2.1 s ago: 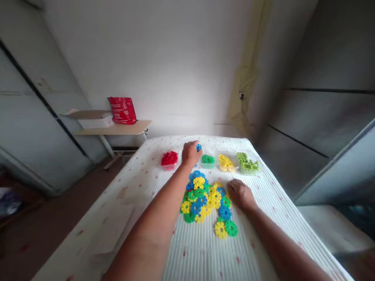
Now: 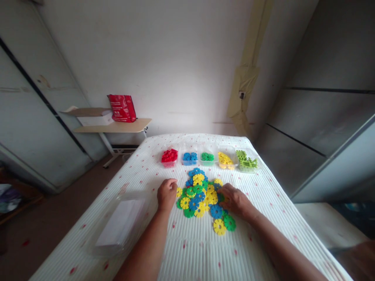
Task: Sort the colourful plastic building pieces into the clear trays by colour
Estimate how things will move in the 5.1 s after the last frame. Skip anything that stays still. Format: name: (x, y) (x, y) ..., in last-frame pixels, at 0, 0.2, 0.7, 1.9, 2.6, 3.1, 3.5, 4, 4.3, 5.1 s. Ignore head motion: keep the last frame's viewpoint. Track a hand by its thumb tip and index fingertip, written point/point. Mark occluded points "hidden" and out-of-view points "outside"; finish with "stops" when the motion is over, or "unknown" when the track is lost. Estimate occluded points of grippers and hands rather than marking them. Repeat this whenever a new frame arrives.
green flower-shaped disc: (221, 197) (221, 197) (230, 206) hidden hidden hidden hidden hidden hidden hidden
yellow flower-shaped disc: hidden hidden hidden (225, 195) (226, 195) (235, 190) (226, 192) (227, 190) (228, 192) (234, 194)
right hand: (222, 203)/(217, 193) (221, 202)/(219, 195) (232, 211)/(230, 204) (219, 169)/(217, 168) (225, 200)/(225, 193) (234, 191)/(230, 185) (224, 194)/(222, 190) (227, 193)/(224, 188) (226, 194)/(222, 188) (236, 200)/(230, 190)

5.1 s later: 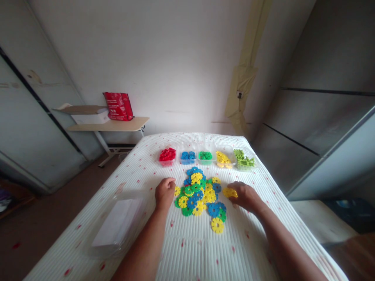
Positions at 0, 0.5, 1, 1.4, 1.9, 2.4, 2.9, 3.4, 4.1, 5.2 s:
yellow flower-shaped disc: (232, 193) (229, 193) (231, 175) hidden hidden hidden hidden hidden hidden hidden
yellow flower-shaped disc: (216, 180) (216, 180) (216, 180) (216, 180) (216, 180) (216, 180) (216, 180) (218, 180) (225, 182) (216, 182)
blue flower-shaped disc: (217, 188) (217, 188) (217, 188) (217, 188) (217, 188) (217, 188) (217, 188) (220, 192) (224, 198) (224, 198)
right hand: (234, 198)/(228, 189) (229, 197)/(223, 190) (229, 176)/(229, 172) (222, 168)/(223, 167) (221, 235)/(211, 221) (216, 237)/(210, 234) (217, 174)/(217, 172) (219, 183)/(216, 179) (226, 185)/(219, 176) (218, 186)/(213, 176)

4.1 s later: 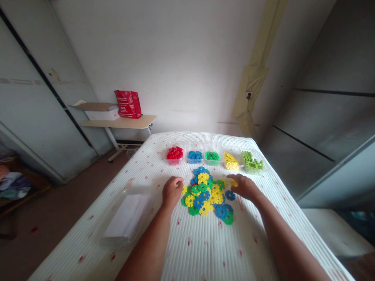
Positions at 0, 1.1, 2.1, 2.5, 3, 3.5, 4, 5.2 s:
yellow flower-shaped disc: (233, 183) (224, 183) (229, 182) (233, 161) hidden hidden hidden hidden
left hand: (179, 183)/(183, 181) (179, 183)/(183, 181) (180, 184)/(183, 181) (179, 183)/(183, 182) (179, 183)/(183, 181) (181, 192)/(185, 183) stops
right hand: (233, 187)/(226, 177) (225, 187)/(220, 177) (233, 188)/(227, 184) (235, 168)/(232, 166) (234, 156)/(231, 156) (240, 181)/(236, 181) (239, 181)/(236, 181) (203, 191)/(203, 184)

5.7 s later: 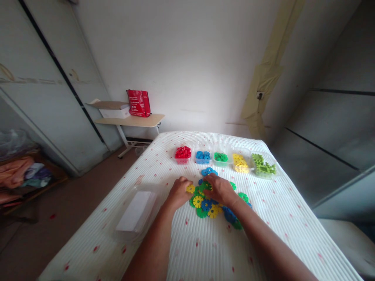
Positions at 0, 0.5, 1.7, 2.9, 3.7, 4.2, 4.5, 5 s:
blue flower-shaped disc: (206, 205) (206, 205) (206, 205) hidden (206, 205) (207, 204) (206, 204) (203, 165)
left hand: (190, 194)/(194, 186) (190, 194)/(193, 187) (188, 195)/(193, 185) (218, 203)/(216, 196) (206, 211)/(207, 204) (203, 208)/(206, 204) (204, 207)/(208, 203) (206, 169)/(206, 162)
right hand: (207, 191)/(204, 182) (203, 194)/(201, 187) (246, 185)/(243, 187) (239, 186)/(239, 191) stops

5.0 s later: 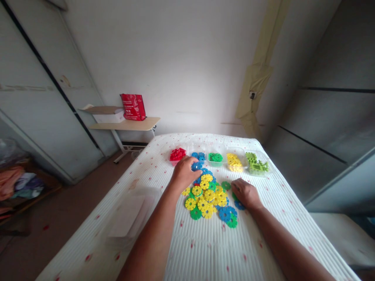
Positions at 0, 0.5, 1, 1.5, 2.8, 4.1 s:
yellow flower-shaped disc: (219, 190) (219, 190) (219, 190) (219, 190) (221, 190) (208, 175)
left hand: (199, 170)/(199, 163) (203, 162)/(200, 156) (186, 191)/(191, 190) (182, 189)/(186, 188) stops
right hand: (233, 185)/(232, 189) (233, 185)/(232, 188) (222, 190)/(219, 187) (220, 193)/(217, 190) (221, 193)/(221, 191) (208, 179)/(206, 172)

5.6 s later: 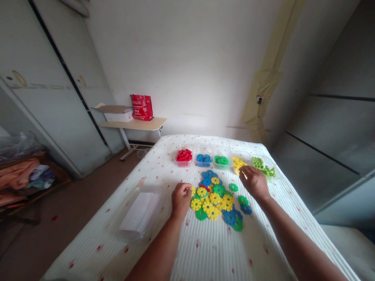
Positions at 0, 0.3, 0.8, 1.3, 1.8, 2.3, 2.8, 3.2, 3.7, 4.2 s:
yellow flower-shaped disc: (193, 192) (191, 191) (192, 192) (196, 191) (199, 191) (194, 197) (194, 199) stops
yellow flower-shaped disc: (202, 192) (202, 192) (202, 192) (202, 192) (200, 190) (195, 197) hidden hidden hidden hidden
left hand: (188, 189)/(191, 188) (188, 194)/(190, 185) (190, 197)/(193, 191) (203, 197)/(204, 189) (201, 194)/(202, 185) (194, 202)/(198, 192) (193, 210)/(202, 202) (193, 210)/(202, 203) (192, 209)/(200, 196) (194, 209)/(200, 195)
right hand: (242, 173)/(239, 173) (250, 186)/(247, 186) stops

